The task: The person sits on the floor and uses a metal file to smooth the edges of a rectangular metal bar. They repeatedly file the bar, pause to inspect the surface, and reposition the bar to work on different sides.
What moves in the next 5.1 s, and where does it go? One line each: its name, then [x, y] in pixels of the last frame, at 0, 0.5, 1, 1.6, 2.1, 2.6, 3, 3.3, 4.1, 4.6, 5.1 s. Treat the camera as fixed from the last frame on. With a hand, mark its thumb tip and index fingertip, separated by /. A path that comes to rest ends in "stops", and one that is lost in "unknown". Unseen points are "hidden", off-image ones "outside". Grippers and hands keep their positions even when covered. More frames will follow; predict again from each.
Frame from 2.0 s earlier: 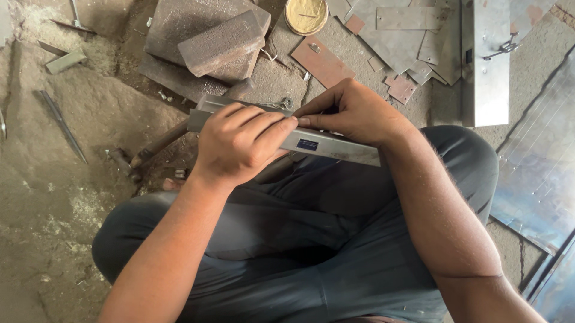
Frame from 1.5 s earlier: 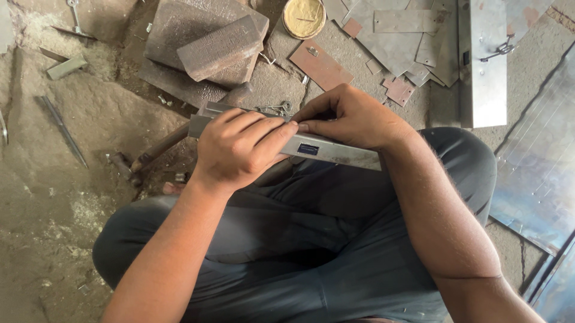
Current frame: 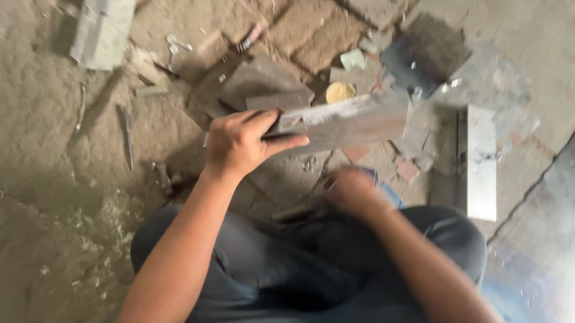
rectangular metal bar with a slot: [314, 126] [295, 95] [298, 97] [299, 94] [300, 89] [295, 92] [295, 95] [297, 94] stops
metal file with a handle: hidden hidden [397, 103] [370, 52] [311, 75] [314, 67] [298, 61] [298, 49] [298, 57] [317, 62] [321, 58]
left hand: [303, 137]/[275, 118] [304, 111]/[281, 89] [296, 107]/[281, 99] [312, 113]/[277, 105] [316, 104]/[279, 94] [312, 109]/[278, 97] [312, 112]/[281, 97] [310, 112]/[281, 96] [310, 109]/[287, 89] [309, 108]/[287, 90] [309, 111]/[283, 92]
right hand: [320, 183]/[321, 176] [297, 213]/[283, 190] [444, 87]/[489, 48] [463, 48]/[444, 10] [324, 42]/[328, 43] [320, 38]/[312, 61] [295, 38]/[289, 54] [297, 32]/[289, 45] [299, 26]/[292, 46] [304, 30]/[297, 45] [317, 33]/[308, 42]

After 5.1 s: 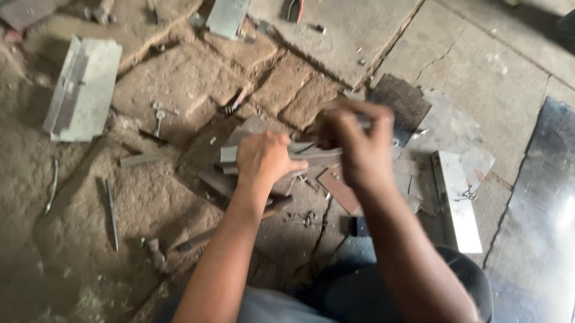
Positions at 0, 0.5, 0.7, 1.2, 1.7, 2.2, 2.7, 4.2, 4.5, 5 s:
metal file with a handle: [331, 135] [317, 129] [325, 135] [330, 136] [321, 130] [305, 133] [317, 136] [318, 135] [321, 134] [330, 140]
right hand: [326, 114]/[317, 121] [322, 110]/[314, 126] [329, 107]/[318, 125] [318, 106]/[311, 125] [310, 108]/[299, 120] [307, 114]/[301, 129] [320, 109]/[315, 126] [325, 101]/[327, 138] [327, 102]/[328, 137] [336, 105]/[330, 136]

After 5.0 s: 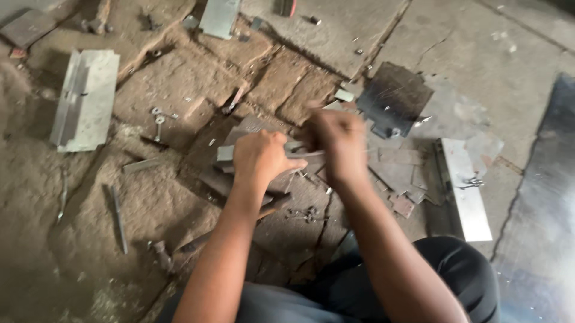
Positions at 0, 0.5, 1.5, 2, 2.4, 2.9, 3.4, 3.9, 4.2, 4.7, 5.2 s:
metal file with a handle: [319, 136] [328, 137] [303, 134] [300, 135] [310, 133] [302, 133] [320, 135] [311, 131] [312, 131] [306, 131] [312, 137]
left hand: [303, 167]/[278, 151] [304, 167]/[280, 149] [307, 166]/[276, 152] [306, 164]/[276, 150] [306, 166]/[277, 150] [305, 167]/[280, 149] [306, 163]/[281, 143] [305, 165]/[278, 146] [305, 164]/[280, 144] [305, 165]/[283, 140] [304, 165]/[277, 148]
right hand: [322, 100]/[319, 132] [319, 98]/[319, 135] [298, 109]/[308, 141] [297, 106]/[306, 139] [298, 107]/[306, 137] [304, 102]/[310, 129] [310, 100]/[314, 128] [295, 103]/[304, 130] [299, 101]/[305, 129] [300, 103]/[307, 128] [315, 105]/[312, 130]

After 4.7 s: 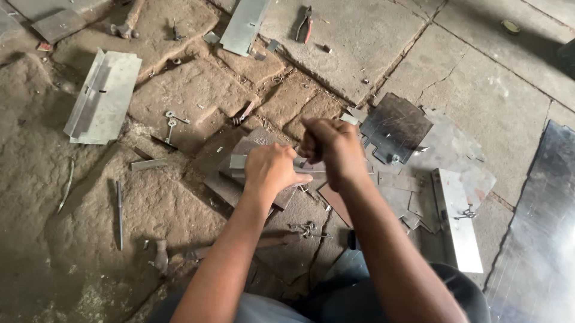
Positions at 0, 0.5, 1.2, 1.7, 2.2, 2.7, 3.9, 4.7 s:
metal file with a handle: [320, 148] [325, 154] [328, 151] [319, 153] [330, 155] [317, 150] [332, 154] [322, 152]
left hand: [311, 181]/[291, 155] [309, 180]/[285, 163] [306, 183]/[279, 170] [307, 182]/[281, 166] [309, 179]/[285, 161] [307, 183]/[280, 165] [308, 182]/[281, 166] [309, 181]/[285, 161]
right hand: [317, 122]/[320, 146] [331, 126]/[325, 148] [325, 127]/[324, 152] [320, 127]/[321, 154] [319, 127]/[316, 153] [310, 130]/[307, 152] [321, 129]/[325, 157] [332, 135]/[325, 153]

